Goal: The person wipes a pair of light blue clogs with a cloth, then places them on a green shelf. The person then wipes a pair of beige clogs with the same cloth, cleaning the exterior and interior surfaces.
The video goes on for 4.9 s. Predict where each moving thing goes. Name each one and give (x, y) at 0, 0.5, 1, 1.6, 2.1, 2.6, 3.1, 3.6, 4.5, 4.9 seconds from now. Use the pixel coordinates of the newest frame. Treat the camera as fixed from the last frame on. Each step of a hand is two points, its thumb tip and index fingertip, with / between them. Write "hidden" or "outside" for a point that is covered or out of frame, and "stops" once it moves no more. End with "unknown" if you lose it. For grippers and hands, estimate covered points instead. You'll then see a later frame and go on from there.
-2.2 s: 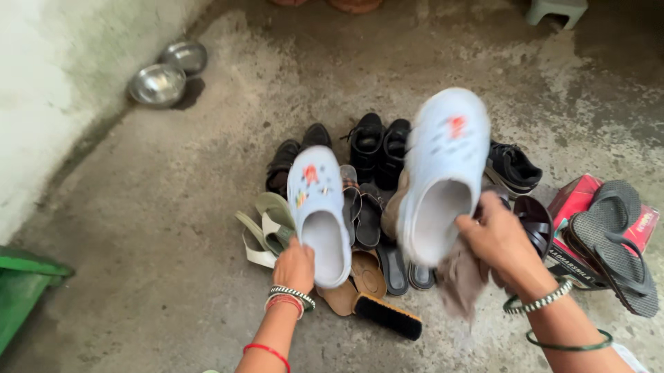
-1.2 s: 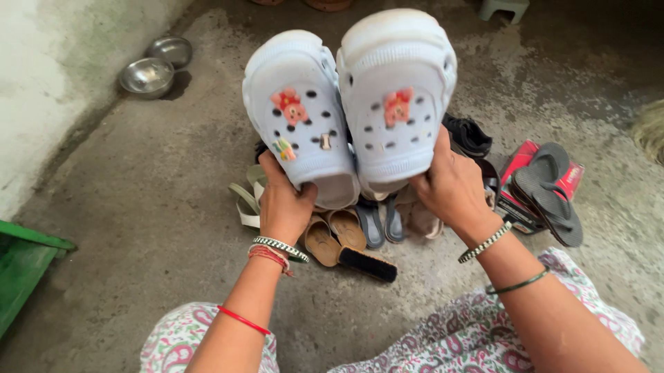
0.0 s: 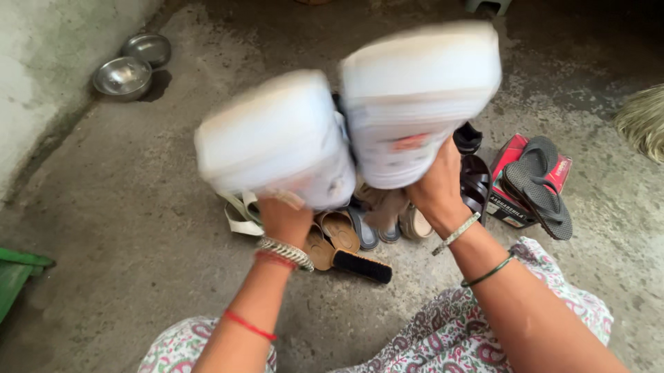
light blue clog with several charms: (278, 145) (302, 146) (298, 175) (289, 173) (291, 171) (279, 134) (252, 116) (258, 109) (288, 150) (279, 148)
light blue clog with one charm: (415, 102) (370, 139) (360, 170) (354, 160) (353, 163) (349, 129) (336, 125) (325, 137) (311, 218) (300, 219)
brownish-grey cloth: (382, 205) (413, 243) (421, 243) (412, 207) (402, 224) (379, 234) (351, 251) (341, 261) (367, 132) (345, 141)
left hand: (290, 174)/(291, 164) (300, 193)/(271, 167) (277, 173)/(260, 167) (259, 158)/(272, 176) (266, 167)/(268, 172) (284, 166)/(259, 147) (305, 162)/(276, 152) (284, 156)/(274, 157) (298, 188)/(309, 174) (290, 189)/(294, 182)
right hand: (416, 141)/(424, 119) (399, 177)/(398, 162) (390, 193)/(381, 181) (398, 170)/(382, 152) (377, 176)/(377, 171) (359, 175)/(383, 153) (337, 204)/(370, 155) (324, 215)/(351, 173) (373, 148)/(373, 122) (357, 168)/(354, 152)

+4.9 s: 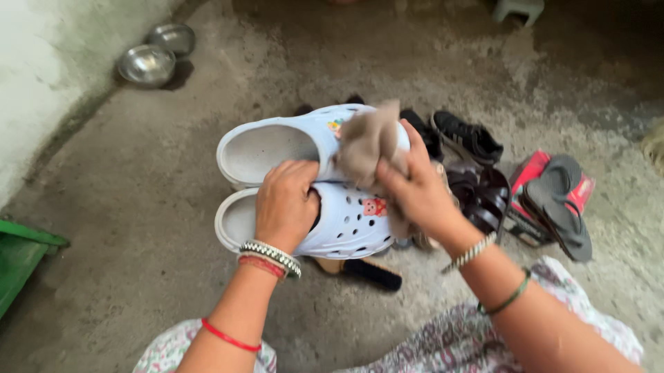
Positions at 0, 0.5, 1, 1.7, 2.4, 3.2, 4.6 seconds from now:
light blue clog with several charms: (301, 147) (295, 152) (306, 152) (327, 162) (302, 155) (196, 143) (53, 224)
light blue clog with one charm: (316, 221) (317, 220) (330, 225) (314, 230) (350, 221) (274, 128) (117, 171)
brownish-grey cloth: (369, 145) (389, 134) (358, 141) (348, 138) (351, 143) (318, 181) (171, 333)
left hand: (309, 190)/(313, 183) (307, 192)/(312, 185) (347, 199)/(354, 193) (369, 221)/(368, 225) (341, 175)/(332, 172) (241, 152)/(217, 142) (87, 209)/(76, 197)
right hand: (379, 174)/(377, 158) (407, 192)/(389, 155) (368, 158)/(368, 140) (353, 167)/(361, 142) (348, 178)/(357, 160) (301, 206)/(333, 180) (204, 289)/(181, 229)

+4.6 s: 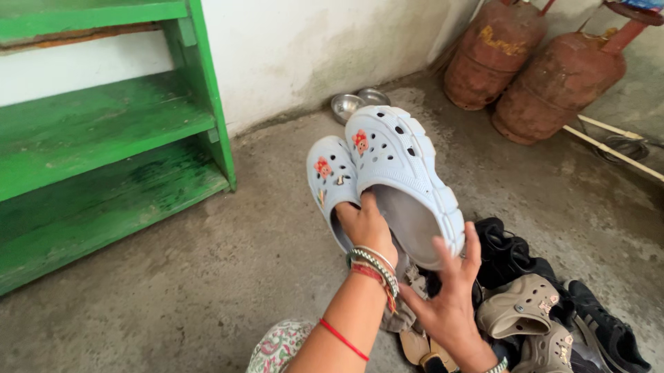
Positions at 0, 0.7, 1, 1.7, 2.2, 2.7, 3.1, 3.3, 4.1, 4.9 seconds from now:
light blue clog with several charms: (334, 186) (433, 188) (463, 189) (329, 177) outside outside outside outside outside outside
light blue clog with one charm: (403, 181) (496, 210) (523, 211) (399, 161) outside outside outside outside outside outside
left hand: (364, 191)/(349, 178) (468, 246)/(451, 204) (470, 264)/(469, 218) (343, 240)/(350, 223) (141, 159)/(140, 134) (55, 63)/(57, 42) (55, 74)/(61, 50) (50, 72)/(59, 55) (61, 51)/(59, 21) (90, 31)/outside
right hand: (398, 285)/(435, 240) (475, 272)/(483, 254) (503, 266)/(502, 249) (426, 200)/(423, 186) (249, 94)/(255, 82) (118, 1)/outside (119, 57)/(140, 17) (132, 56)/(139, 21) (111, 28)/outside (112, 17)/outside

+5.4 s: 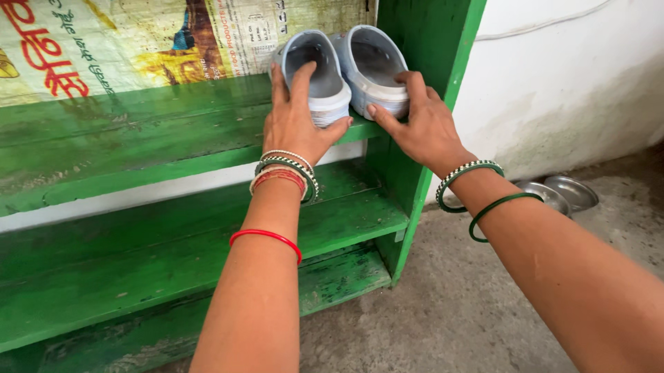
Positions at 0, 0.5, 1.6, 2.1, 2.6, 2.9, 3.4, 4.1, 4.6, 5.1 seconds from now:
light blue clog with several charms: (313, 75) (309, 78) (312, 102) (312, 102) hidden hidden hidden hidden hidden hidden
light blue clog with one charm: (370, 68) (367, 71) (370, 93) (370, 93) hidden hidden hidden hidden hidden hidden
left hand: (347, 124)/(309, 59) (348, 123)/(313, 69) (365, 130)/(314, 43) (401, 202)/(372, 154) outside/(627, 360) outside outside outside outside outside
right hand: (372, 111)/(402, 78) (366, 112)/(401, 87) (378, 132)/(429, 51) (474, 211)/(516, 143) outside outside outside outside outside outside

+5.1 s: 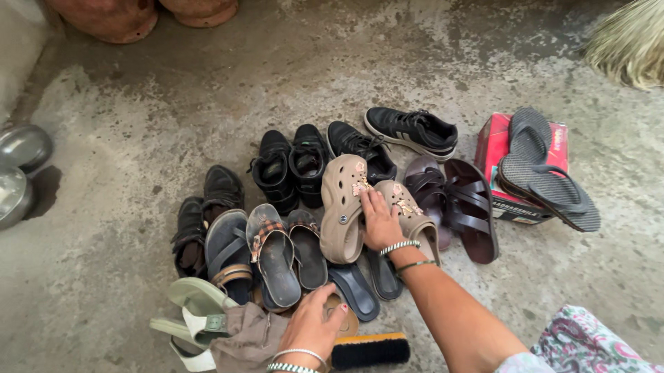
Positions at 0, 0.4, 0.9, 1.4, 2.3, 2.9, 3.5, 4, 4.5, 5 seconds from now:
brownish-grey cloth: (249, 338) (249, 338) (253, 342) (257, 346) (287, 288) (370, 244) (270, 202) (200, 235) (325, 184) (345, 187)
beige clog with charms: (343, 207) (345, 215) (221, 279) (121, 291) (141, 371) (183, 328) outside outside outside outside
left hand: (342, 307)/(328, 286) (343, 297)/(330, 282) (199, 269)/(227, 258) outside/(5, 348) outside/(135, 348) outside outside outside/(327, 358) outside/(320, 371) outside/(307, 366)
right hand: (363, 231)/(365, 189) (353, 214)/(353, 202) (228, 303)/(222, 281) outside/(259, 364) outside (419, 274)/(383, 265) outside outside (314, 265)/(295, 255) (315, 245)/(330, 227)

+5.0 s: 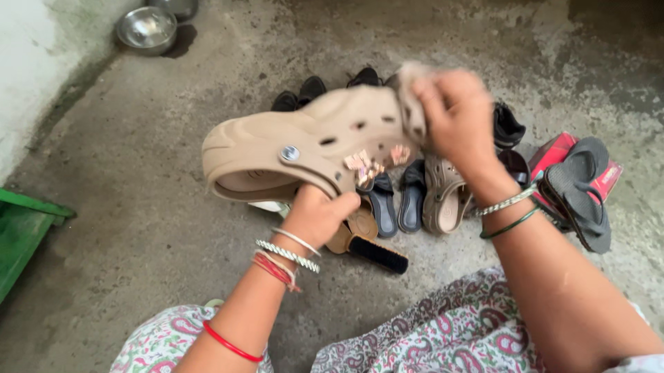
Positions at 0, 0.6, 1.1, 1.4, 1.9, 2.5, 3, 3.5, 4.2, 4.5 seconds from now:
brownish-grey cloth: (415, 102) (369, 108) (364, 107) (379, 93) (417, 89) (376, 90) (387, 99) (368, 201) (365, 94) (421, 61)
beige clog with charms: (311, 145) (310, 153) (300, 148) (306, 146) (317, 139) (314, 158) (328, 137) (281, 106) (326, 119) (372, 142)
left hand: (356, 200)/(358, 175) (359, 198)/(361, 185) (360, 178)/(359, 173) (362, 174)/(362, 172) (343, 153)/(342, 134) (369, 175)/(368, 151) (349, 144)/(361, 145) (227, 104)/(262, 77) (298, 127)/(317, 112) (341, 144)/(363, 128)
right hand: (408, 86)/(418, 83) (376, 114)/(380, 108) (374, 102)/(375, 100) (384, 83)/(377, 93) (421, 67)/(409, 82) (385, 94)/(389, 85) (387, 117)/(382, 102) (384, 191)/(369, 184) (366, 136)/(371, 96) (438, 74)/(445, 38)

